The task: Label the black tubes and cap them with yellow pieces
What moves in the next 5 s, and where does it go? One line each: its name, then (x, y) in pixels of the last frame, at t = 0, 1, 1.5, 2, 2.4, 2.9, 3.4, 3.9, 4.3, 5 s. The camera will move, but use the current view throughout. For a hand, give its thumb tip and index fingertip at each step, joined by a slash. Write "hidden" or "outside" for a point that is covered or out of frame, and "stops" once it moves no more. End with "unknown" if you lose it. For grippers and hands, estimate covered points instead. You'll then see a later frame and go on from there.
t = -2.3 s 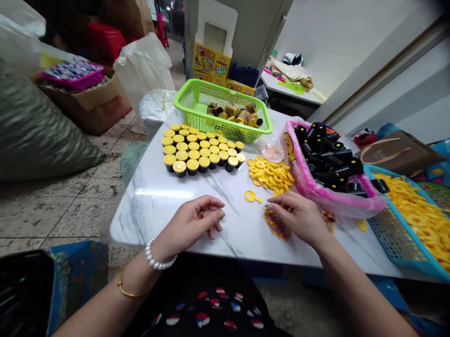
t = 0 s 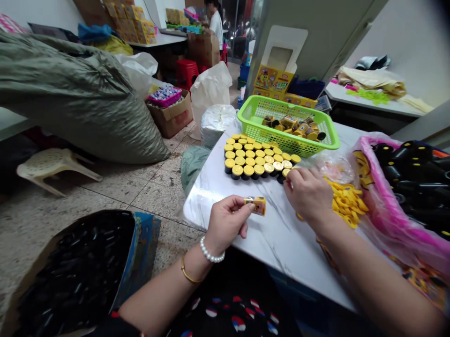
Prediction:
black tube with yellow cap: (285, 176) (283, 193) (280, 200) (275, 212) (273, 216) (275, 217) (277, 215) (298, 197) (289, 196) (289, 197)
colorful printed label sleeve: (257, 205) (264, 192) (274, 199) (270, 210) (270, 215) (272, 215) (273, 214) (293, 195) (285, 195) (286, 196)
left hand: (255, 205)/(252, 210) (262, 189)/(260, 191) (267, 192)/(261, 185) (286, 222)/(282, 208) (283, 218)/(281, 212) (281, 220)/(278, 210) (285, 219)/(277, 211) (307, 193)/(300, 194) (297, 199)/(293, 192) (298, 200)/(289, 196)
right hand: (289, 181)/(287, 179) (286, 193)/(285, 190) (282, 209)/(289, 195) (291, 223)/(286, 208) (285, 230)/(280, 216) (288, 230)/(285, 214) (289, 225)/(288, 203) (301, 212)/(306, 195) (291, 210)/(293, 196) (293, 210)/(295, 197)

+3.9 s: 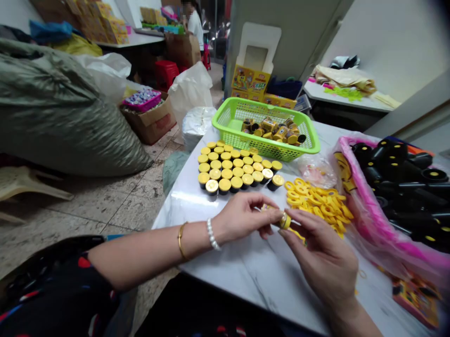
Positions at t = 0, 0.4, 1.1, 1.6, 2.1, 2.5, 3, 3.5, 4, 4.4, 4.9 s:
black tube with yellow cap: (278, 218) (269, 215) (269, 216) (271, 216) (270, 216) (268, 215) (268, 224) (266, 223) hidden hidden hidden
colorful printed label sleeve: (274, 214) (265, 214) (266, 214) (268, 215) (267, 214) (266, 214) (265, 221) (263, 221) hidden hidden hidden
colorful printed label sleeve: hidden hidden hidden hidden hidden hidden hidden hidden hidden (312, 245) (284, 225)
left hand: (287, 216)/(280, 214) (277, 221)/(274, 210) (279, 222)/(270, 214) (278, 229)/(272, 213) (279, 220)/(269, 213) (279, 225)/(272, 211) (282, 230)/(276, 223) (281, 224)/(270, 213) (275, 224)/(269, 217) (274, 222)/(270, 220) (283, 227)/(273, 223)
right hand: (284, 233)/(287, 213) (274, 230)/(275, 213) (275, 231)/(276, 215) (277, 229)/(280, 217) (275, 228)/(275, 212) (275, 226)/(274, 212) (278, 227)/(279, 227) (272, 237)/(271, 217) (309, 163)/(307, 166) (310, 241)/(309, 232) (285, 229)/(292, 227)

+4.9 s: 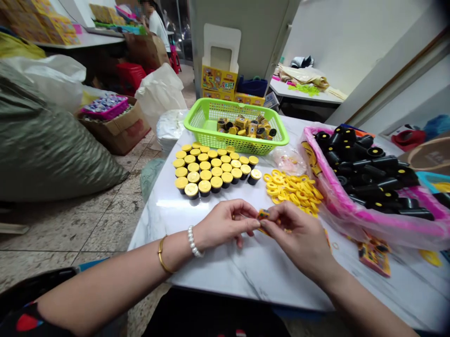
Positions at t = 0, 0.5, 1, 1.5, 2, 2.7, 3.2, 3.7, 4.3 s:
black tube with yellow cap: (255, 176) (253, 179) (245, 205) (247, 206) (246, 206) (245, 206) (241, 201) (240, 216) (242, 211)
colorful printed label sleeve: (264, 220) (265, 205) (257, 227) (262, 235) (252, 211) (271, 213) (267, 214) (269, 214) (271, 226)
colorful printed label sleeve: hidden hidden hidden (266, 229) (277, 196) stops
left hand: (263, 222)/(255, 220) (248, 206)/(247, 214) (244, 205)/(241, 202) (261, 227)/(253, 221) (252, 207)/(247, 219) (255, 216)/(251, 203) (253, 206)/(241, 200) (249, 227)/(246, 214) (271, 234)/(260, 232)
right hand: (266, 224)/(272, 221) (257, 190)/(258, 185) (249, 208)/(249, 196) (264, 220)/(255, 205) (281, 204)/(276, 201) (272, 204)/(274, 217) (268, 208)/(269, 214) (271, 206)/(271, 209) (271, 221)/(274, 224)

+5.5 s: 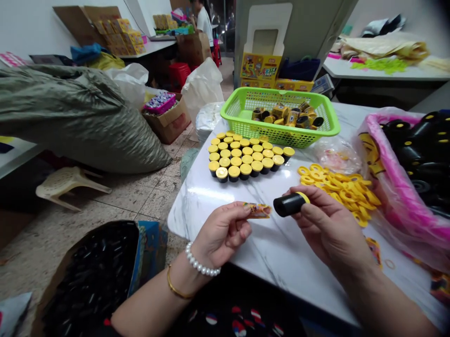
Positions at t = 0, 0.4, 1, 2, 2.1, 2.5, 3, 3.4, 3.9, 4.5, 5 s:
black tube with yellow cap: (290, 204) (287, 211) (285, 204) (294, 212) (287, 212) (287, 199) (277, 200) (274, 207) hidden hidden hidden
colorful printed label sleeve: (258, 211) (261, 208) (264, 205) (279, 211) (277, 210) (279, 197) (274, 201) (272, 207) hidden hidden hidden
colorful printed label sleeve: hidden hidden hidden hidden hidden hidden hidden hidden hidden (328, 234) (279, 194)
left hand: (253, 210)/(252, 213) (259, 205)/(256, 206) (267, 205)/(263, 204) (271, 208)/(260, 195) (280, 217)/(272, 201) (290, 207)/(288, 195) (282, 211)/(283, 199) (285, 203)/(280, 208) (280, 204)/(276, 203) (284, 210)/(280, 212) (278, 199)/(269, 202)
right hand: (299, 204)/(295, 189) (294, 213)/(290, 197) (297, 199)/(291, 199) (293, 221)/(306, 203) (289, 224)/(297, 204) (294, 215)/(300, 194) (284, 216)/(286, 202) (282, 218)/(278, 204) (315, 123)/(313, 121) (335, 242)/(328, 237) (292, 203)/(291, 184)

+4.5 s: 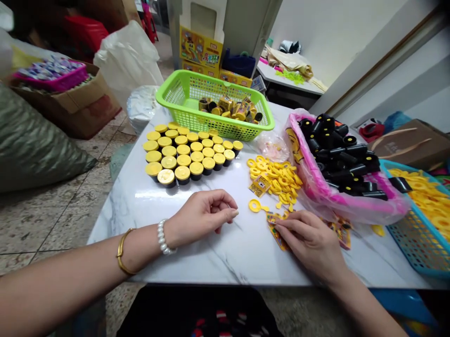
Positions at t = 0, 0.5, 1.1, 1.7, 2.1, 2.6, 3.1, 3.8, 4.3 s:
black tube with yellow cap: (228, 157) (228, 157) (228, 157) (228, 157) (228, 157) (232, 161) (243, 192) (242, 193) (250, 193)
colorful printed label sleeve: (275, 222) (234, 196) (239, 201) (235, 198) (227, 202) (227, 203) (225, 196) (224, 197) (236, 198)
left hand: (240, 212)/(236, 214) (234, 202)/(225, 207) (231, 197)/(227, 207) (233, 204)/(229, 202) (226, 195)/(224, 203) (225, 195)/(225, 203) (223, 189)/(223, 196) (223, 193)/(226, 198) (230, 199)/(231, 199)
right hand: (281, 227)/(276, 224) (246, 204)/(244, 183) (237, 200)/(236, 211) (234, 202)/(239, 219) (237, 200)/(236, 206) (235, 165)/(238, 155) (244, 191)/(245, 184) (247, 194)/(249, 184) (254, 189)/(258, 185)

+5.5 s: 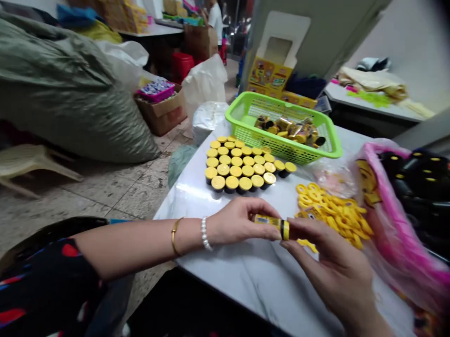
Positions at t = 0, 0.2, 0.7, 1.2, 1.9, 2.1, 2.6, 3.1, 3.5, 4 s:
black tube with yellow cap: (274, 227) (279, 225) (278, 224) (282, 220) hidden hidden hidden hidden hidden hidden
colorful printed label sleeve: (267, 225) (271, 223) (269, 219) (276, 217) hidden hidden hidden hidden hidden hidden
colorful printed label sleeve: hidden hidden hidden hidden hidden (342, 277) (355, 275) (315, 240) (280, 218) (287, 218)
left hand: (290, 238)/(285, 224) (289, 243)/(287, 225) (290, 224)/(279, 219) (290, 221)/(279, 218) (287, 240)/(279, 234) (291, 248)/(283, 241) (291, 250)/(283, 239) (300, 245)/(290, 240) (279, 217)/(267, 222) (282, 212)/(272, 215)

